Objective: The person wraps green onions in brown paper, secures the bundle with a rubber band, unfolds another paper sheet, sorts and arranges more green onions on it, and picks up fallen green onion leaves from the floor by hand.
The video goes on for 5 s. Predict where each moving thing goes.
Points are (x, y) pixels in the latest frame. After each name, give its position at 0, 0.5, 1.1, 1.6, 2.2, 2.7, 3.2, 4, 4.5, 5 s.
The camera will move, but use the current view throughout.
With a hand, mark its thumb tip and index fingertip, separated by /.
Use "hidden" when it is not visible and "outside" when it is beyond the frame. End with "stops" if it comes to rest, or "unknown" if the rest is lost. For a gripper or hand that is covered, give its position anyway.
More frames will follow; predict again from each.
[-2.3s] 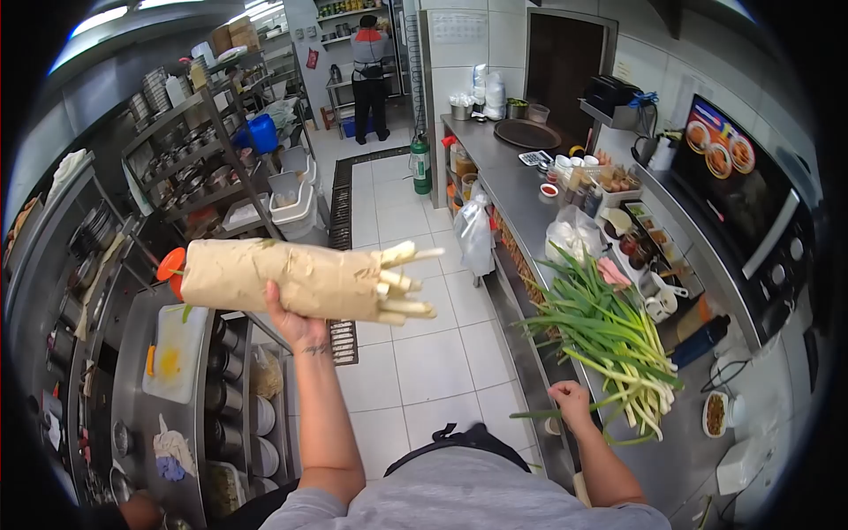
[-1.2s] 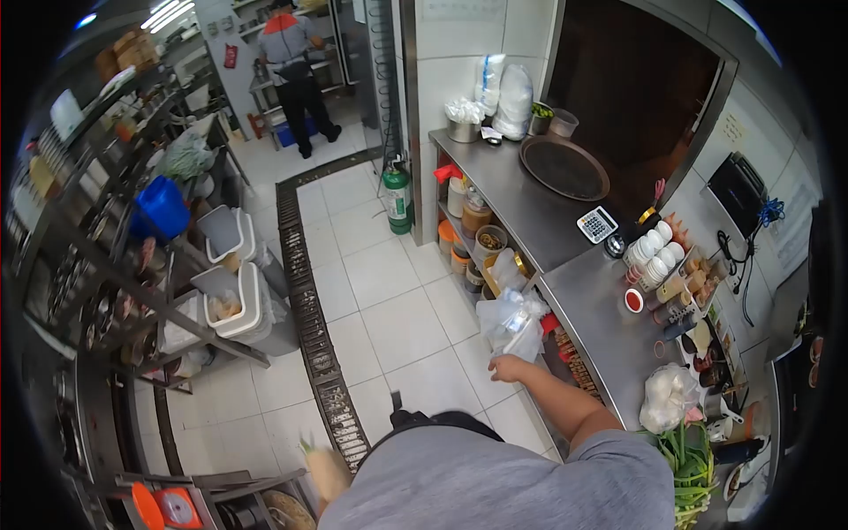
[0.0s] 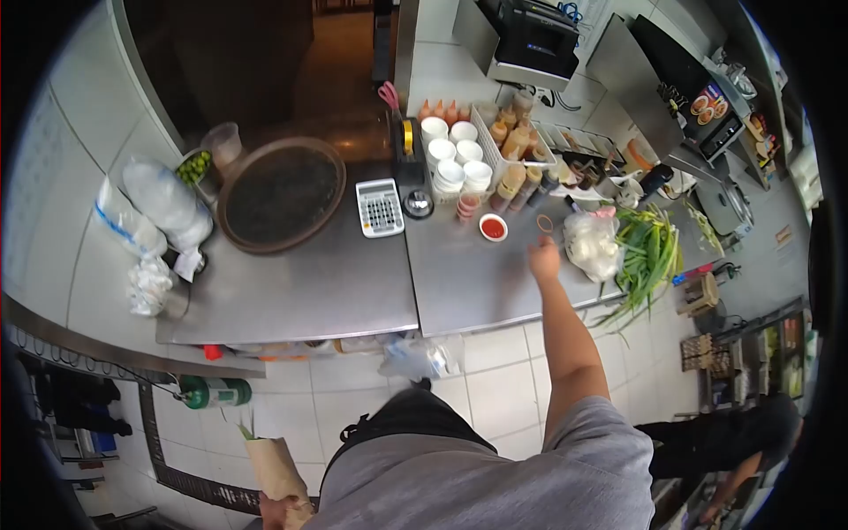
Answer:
green onion bundle wrapped in brown paper: (280, 480) (237, 323) (256, 206) (343, 149) (336, 156) (325, 166) (315, 182) (320, 216) (295, 209) (299, 276)
left hand: (295, 497)/(282, 485) (263, 376)/(213, 339) (259, 262)/(226, 217) (340, 211)/(316, 160) (299, 180)/(271, 147) (323, 173)/(336, 185) (207, 129)/(237, 118) (230, 191)/(247, 176) (270, 237)/(287, 213) (299, 285)/(313, 284)
right hand: (530, 245)/(537, 237) (544, 229)/(546, 228) (526, 189)/(529, 181) (371, 204)/(355, 116) (332, 184)/(349, 119) (333, 189)/(339, 117) (331, 217)/(315, 137) (341, 243)/(309, 180) (300, 238)/(281, 176) (289, 290)/(283, 245)

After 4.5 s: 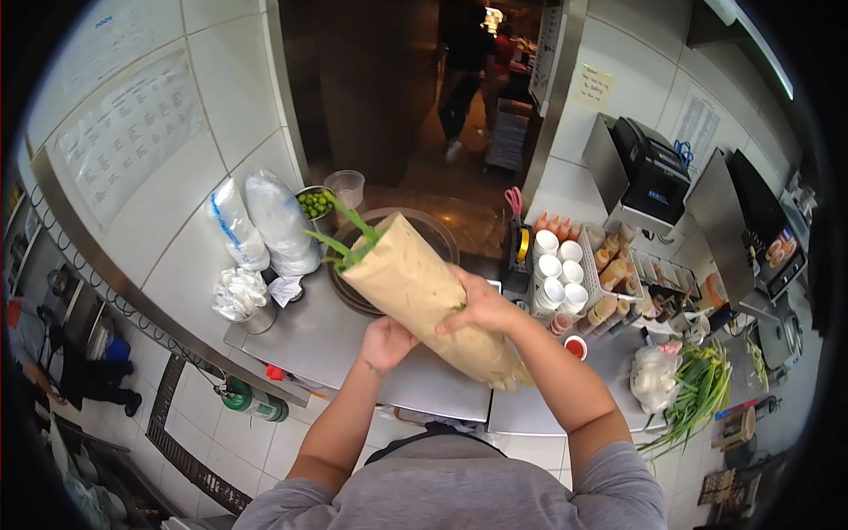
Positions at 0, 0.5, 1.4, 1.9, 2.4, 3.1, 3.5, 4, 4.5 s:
green onion bundle wrapped in brown paper: (427, 298) (396, 346) (430, 354) stops
large brown paper sheet: hidden hidden (701, 413) (701, 413) (701, 413) hidden hidden hidden (741, 425)
left hand: (394, 313)/(413, 295) (396, 355)/(407, 357) (546, 454)/(546, 445) (644, 525)/(643, 521) (710, 452)/(708, 449) (739, 403)/(737, 400) (740, 401)/(737, 398) (738, 409)/(735, 405) (741, 414)/(740, 409)
right hand: (439, 336)/(429, 270) (386, 357)/(391, 315) outside outside (675, 494)/(667, 498) (697, 420)/(691, 423) (701, 413)/(696, 411) (709, 406)/(704, 404) (745, 428)/(744, 426)

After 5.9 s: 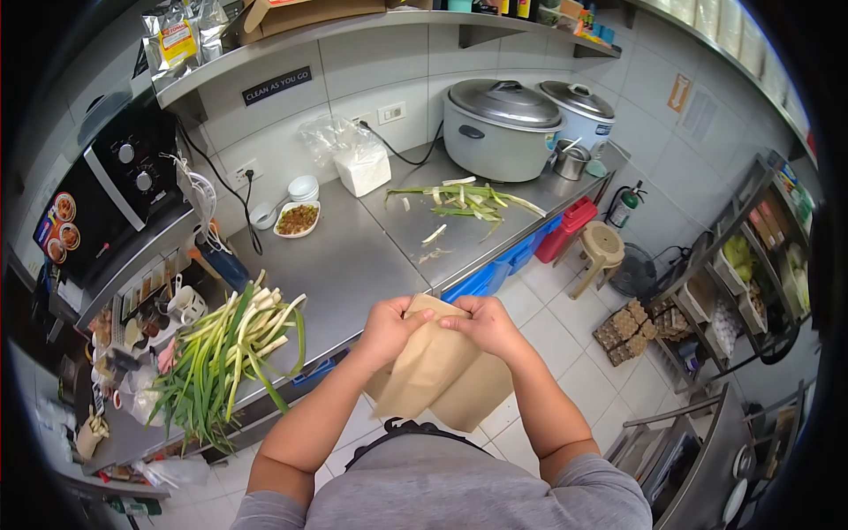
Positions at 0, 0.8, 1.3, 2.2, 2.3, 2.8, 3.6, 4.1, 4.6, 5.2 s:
large brown paper sheet: (437, 371) (426, 335) (402, 352) (298, 349) (292, 368) (376, 351) (373, 251) (379, 206) (403, 167) (357, 222)
small torn piece of brown paper: hidden hidden hidden hidden hidden hidden hidden (469, 165) (464, 201) (464, 201)
left hand: (438, 317)/(433, 310) (395, 269)/(392, 270) (399, 306)/(393, 277) (404, 308)/(395, 303) (407, 307)/(397, 305) (384, 289)/(382, 297) (366, 231)/(362, 230) (349, 200)/(334, 207) (423, 200)/(410, 182) (343, 236)/(345, 237)
right hand: (439, 319)/(450, 320) (445, 325)/(446, 315) (443, 304)/(438, 241) (407, 325)/(429, 300) (406, 319)/(422, 298) (400, 296)/(405, 287) (393, 210)/(395, 207) (476, 127)/(477, 127) (409, 171)/(396, 181) (356, 240)/(349, 233)

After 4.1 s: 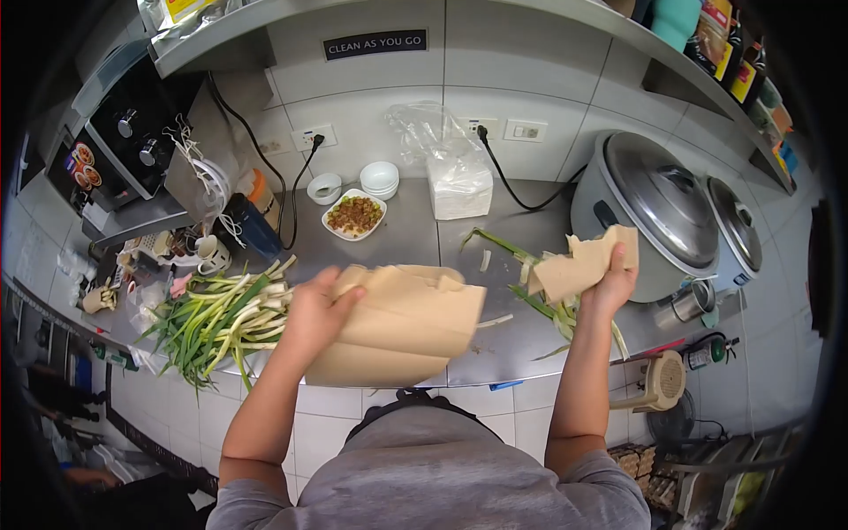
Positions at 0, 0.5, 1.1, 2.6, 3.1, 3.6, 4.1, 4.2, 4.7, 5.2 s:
large brown paper sheet: (398, 325) (456, 289) (358, 336) (332, 380) (403, 431) (428, 443) (382, 456) (386, 457) (382, 431) (401, 450)
small torn piece of brown paper: (580, 265) (550, 298) stops
left hand: (363, 294)/(342, 291) (459, 353)/(454, 323) (333, 340)/(340, 337) (340, 491)/(347, 484) (361, 484)/(356, 482) (367, 461)/(370, 450) (385, 458)/(385, 441) (380, 463)/(378, 443) (365, 515)/(341, 501) (401, 431)/(391, 441)
right hand: (615, 244)/(616, 240) (471, 291)/(450, 285) (341, 361)/(347, 334) (361, 376)/(361, 357) (436, 409)/(438, 394) (384, 457)/(385, 451) (398, 445)/(395, 433) (401, 441)/(397, 432) (455, 412)/(432, 416) (422, 428)/(440, 384)

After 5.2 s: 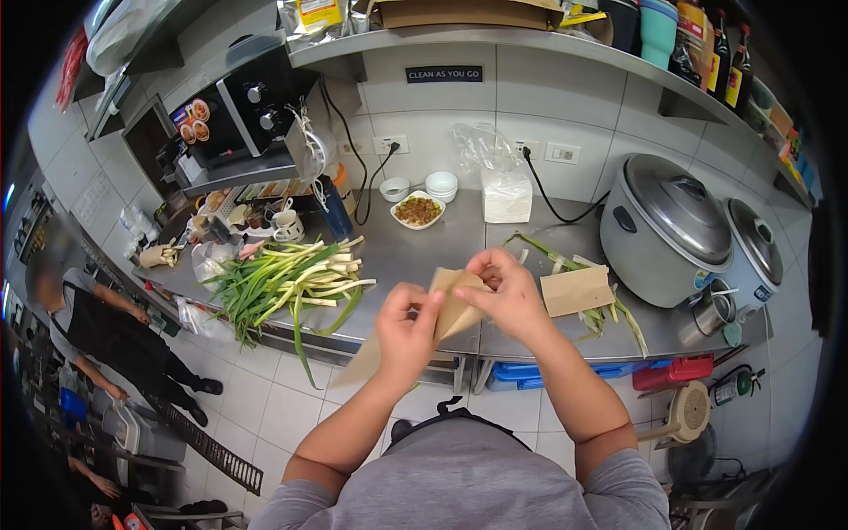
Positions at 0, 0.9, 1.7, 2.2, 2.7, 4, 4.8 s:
large brown paper sheet: (437, 315) (447, 291) (432, 276) (446, 280) (428, 289) (432, 273) (438, 272)
left hand: (440, 294)/(431, 306) (435, 266)/(430, 266) (373, 269)/(372, 280) (436, 290)/(424, 278) (379, 245)/(368, 251) (345, 271)/(345, 249) (297, 279)/(297, 268)
right hand: (456, 288)/(473, 267) (449, 273)/(456, 271) (466, 317)/(469, 287) (433, 327)/(433, 316) (446, 379)/(441, 373) (404, 330)/(416, 317) (331, 293)/(330, 298)

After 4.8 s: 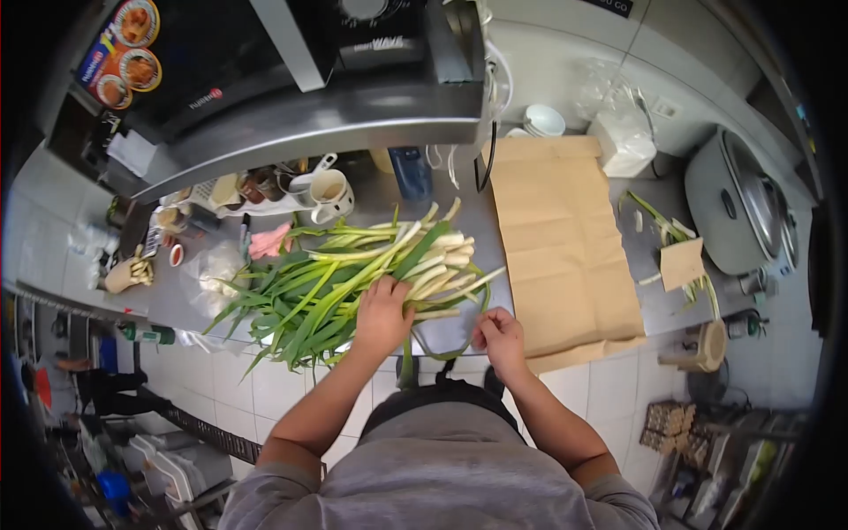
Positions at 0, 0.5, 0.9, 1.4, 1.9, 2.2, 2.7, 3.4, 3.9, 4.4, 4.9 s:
thick green onion stalk: hidden hidden hidden hidden hidden hidden (394, 276) (481, 278) (494, 270) (431, 239) (428, 267)
strip of green onion skin: hidden hidden hidden hidden (500, 206) (646, 183) hidden hidden hidden hidden hidden
left hand: (412, 304)/(405, 286) (384, 313)/(381, 279) (404, 320)/(393, 289) (404, 298)/(386, 268) (393, 297)/(387, 275) (395, 294)/(388, 276) (395, 293)/(386, 278) (413, 283)/(395, 244) (468, 295)/(471, 287) (403, 266)/(409, 264) (411, 288)/(408, 289)
right hand: (476, 315)/(474, 321) (434, 294)/(427, 284) (414, 302)/(412, 291) (415, 270)/(416, 265) (530, 188)/(525, 194) (654, 173)/(651, 171) (457, 255)/(457, 256) (502, 267)/(495, 256) (522, 263)/(507, 247) (640, 254)/(639, 227) (486, 272)/(482, 269)

